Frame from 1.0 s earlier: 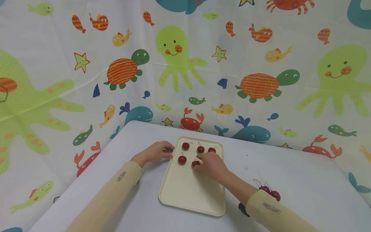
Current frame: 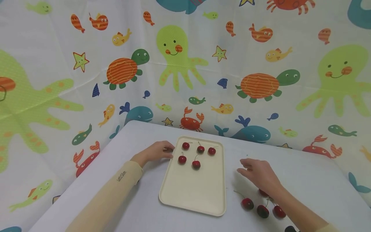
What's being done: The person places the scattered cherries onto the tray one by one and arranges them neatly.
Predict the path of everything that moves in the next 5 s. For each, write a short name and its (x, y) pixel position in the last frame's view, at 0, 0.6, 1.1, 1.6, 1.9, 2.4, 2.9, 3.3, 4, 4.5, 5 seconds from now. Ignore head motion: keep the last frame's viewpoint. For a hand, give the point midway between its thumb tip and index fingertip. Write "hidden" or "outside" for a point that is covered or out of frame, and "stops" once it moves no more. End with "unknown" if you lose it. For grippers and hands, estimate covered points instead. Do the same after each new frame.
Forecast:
red cherry: (275, 196) (275, 196) (275, 196) (274, 195) (273, 189) (260, 176) (244, 170) (229, 166) (214, 164) (212, 166) (211, 166)
right hand: (237, 168) (259, 180) (271, 194) (269, 198) (269, 192) (257, 179) (240, 172) (224, 168) (209, 166) (207, 168) (206, 168)

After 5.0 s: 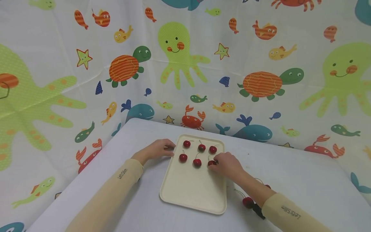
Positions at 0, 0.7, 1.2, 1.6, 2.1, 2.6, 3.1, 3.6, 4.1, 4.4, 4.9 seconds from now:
red cherry: (268, 187) (268, 187) (268, 187) (268, 187) (268, 187) (266, 188) (264, 183) (246, 172) (223, 166) (207, 168) (187, 174)
right hand: (208, 167) (216, 165) (236, 172) (250, 179) (262, 184) (263, 191) (260, 186) (242, 174) (219, 169) (202, 171) (182, 177)

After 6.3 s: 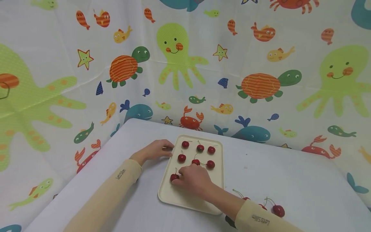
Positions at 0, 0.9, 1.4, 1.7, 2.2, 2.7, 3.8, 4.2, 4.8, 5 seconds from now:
dark red cherry: (263, 207) (263, 207) (263, 207) (263, 207) (263, 207) (261, 210) (248, 187) (226, 179) (201, 182) (198, 182)
right hand: (174, 181) (211, 179) (232, 186) (240, 192) (249, 204) (253, 214) (240, 188) (218, 180) (193, 183) (190, 184)

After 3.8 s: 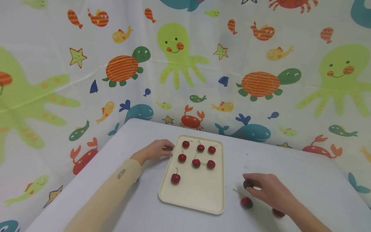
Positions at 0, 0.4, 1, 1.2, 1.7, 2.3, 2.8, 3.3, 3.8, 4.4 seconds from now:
dark red cherry: (249, 184) (227, 177) (202, 180) (200, 180) (196, 180) stops
right hand: (241, 186) (219, 179) (194, 182) (191, 182) (188, 182) (188, 181) (203, 178) (230, 179) (251, 188) (269, 203)

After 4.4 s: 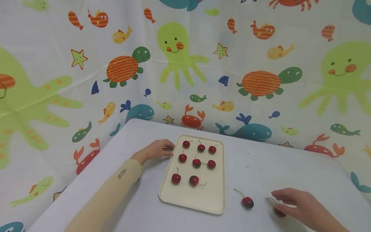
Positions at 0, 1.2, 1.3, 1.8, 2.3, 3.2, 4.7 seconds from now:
red cherry: (280, 211) (266, 191) (260, 187) (236, 180) (221, 181) (215, 181) (212, 181)
right hand: (270, 203) (262, 193) (257, 189) (232, 181) (217, 182) (210, 183) (243, 196)

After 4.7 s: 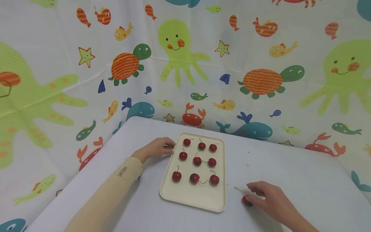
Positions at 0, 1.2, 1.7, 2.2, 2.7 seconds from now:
red cherry: (247, 200) (241, 186) (220, 181) (203, 187) (195, 194)
right hand: (244, 195) (236, 188) (216, 182) (197, 189) (189, 197)

